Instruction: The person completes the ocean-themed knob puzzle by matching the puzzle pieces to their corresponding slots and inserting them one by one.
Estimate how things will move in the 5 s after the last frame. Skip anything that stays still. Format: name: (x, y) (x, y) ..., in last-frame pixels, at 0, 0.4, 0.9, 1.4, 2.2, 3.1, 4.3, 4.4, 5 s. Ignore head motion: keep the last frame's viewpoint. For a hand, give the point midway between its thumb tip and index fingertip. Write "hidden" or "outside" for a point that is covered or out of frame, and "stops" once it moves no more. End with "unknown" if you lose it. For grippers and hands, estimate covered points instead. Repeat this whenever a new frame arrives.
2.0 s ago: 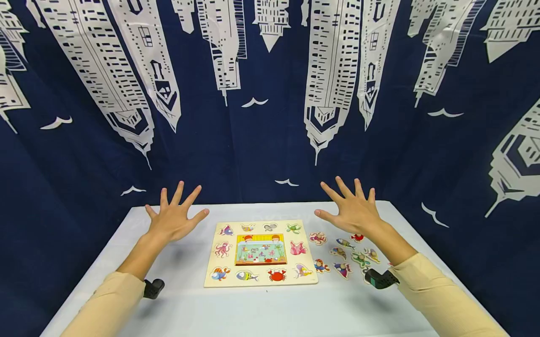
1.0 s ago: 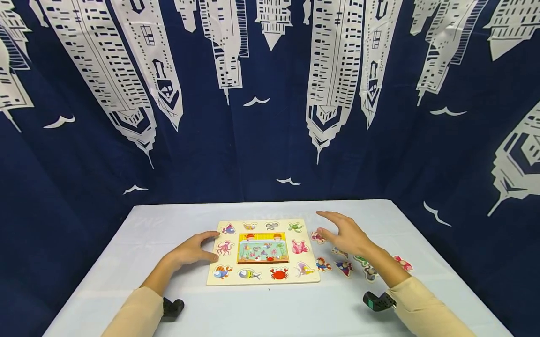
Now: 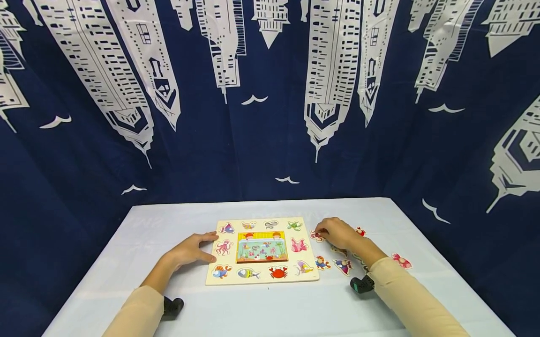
red octopus puzzle piece: (318, 235) (315, 227) (298, 223) (276, 228) (240, 240) (223, 247) stops
right hand: (323, 234) (320, 226) (301, 223) (279, 229) (244, 240) (228, 248) (233, 244) (237, 241) (264, 236)

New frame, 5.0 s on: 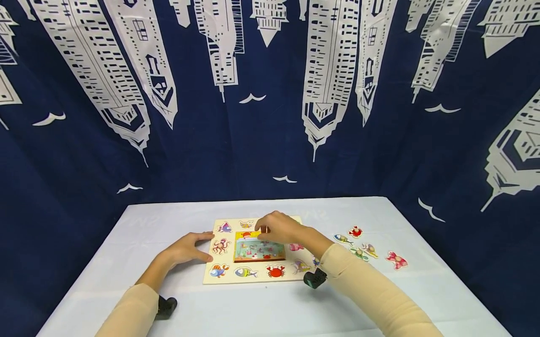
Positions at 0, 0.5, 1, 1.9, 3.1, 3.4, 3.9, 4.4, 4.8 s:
blue and orange hermit crab puzzle piece: (319, 261) (319, 261) (320, 261) (322, 256) (275, 248) (256, 255) (236, 262) (219, 270) (216, 272)
right hand: (262, 235) (303, 240) (323, 258) (327, 254) (279, 248) (261, 254) (241, 260) (224, 270) (220, 272)

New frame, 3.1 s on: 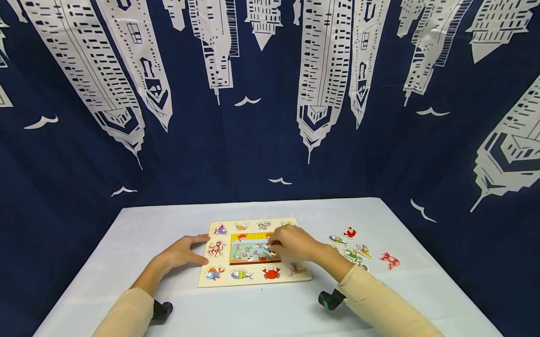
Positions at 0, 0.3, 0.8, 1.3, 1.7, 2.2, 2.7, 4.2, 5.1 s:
blue and orange hermit crab puzzle piece: (271, 250) (251, 256) (232, 264) (214, 273) stops
right hand: (275, 249) (256, 256) (237, 262) (220, 272) (216, 274) (217, 274) (217, 274) (301, 245) (338, 259)

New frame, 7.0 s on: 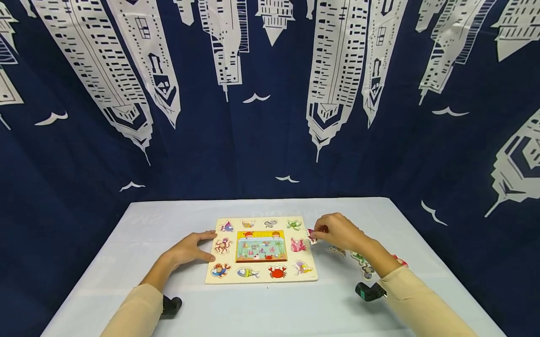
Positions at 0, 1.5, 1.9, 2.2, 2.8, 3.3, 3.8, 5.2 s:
purple angelfish puzzle piece: (314, 235) (242, 223) (229, 223) stops
right hand: (317, 236) (247, 221) (235, 222) (232, 226) (231, 227) (231, 225) (248, 220) (326, 232)

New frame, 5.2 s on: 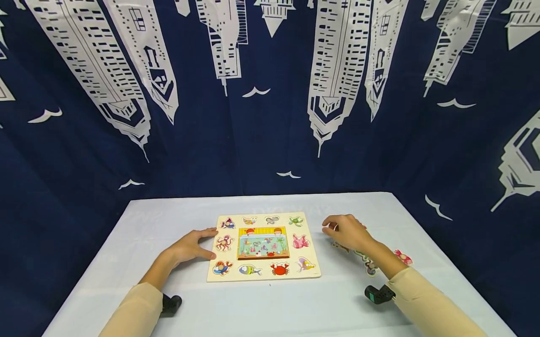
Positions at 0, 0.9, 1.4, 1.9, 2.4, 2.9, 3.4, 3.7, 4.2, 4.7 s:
tan shrimp puzzle piece: (339, 246) (341, 246) (337, 244) (326, 236) (308, 227) (290, 221) (275, 220) (270, 220) (256, 220) (249, 220)
right hand: (328, 228) (345, 244) (343, 241) (331, 234) (314, 225) (294, 221) (279, 220) (275, 222) (260, 219) (254, 220)

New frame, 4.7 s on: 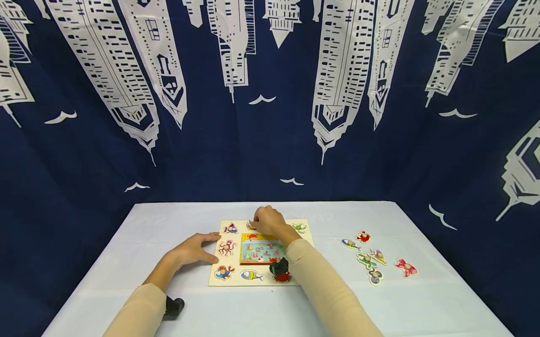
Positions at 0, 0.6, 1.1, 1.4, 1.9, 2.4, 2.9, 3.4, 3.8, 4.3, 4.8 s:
grey clam puzzle piece: (375, 276) (375, 276) (375, 276) (375, 276) (375, 276) (375, 276) (375, 276) (375, 276) (375, 275) (379, 269) (365, 252)
right hand: (258, 225) (255, 228) (255, 227) (261, 224) (282, 223) (315, 234) (348, 255) (379, 274) (378, 276) (385, 271) (373, 253)

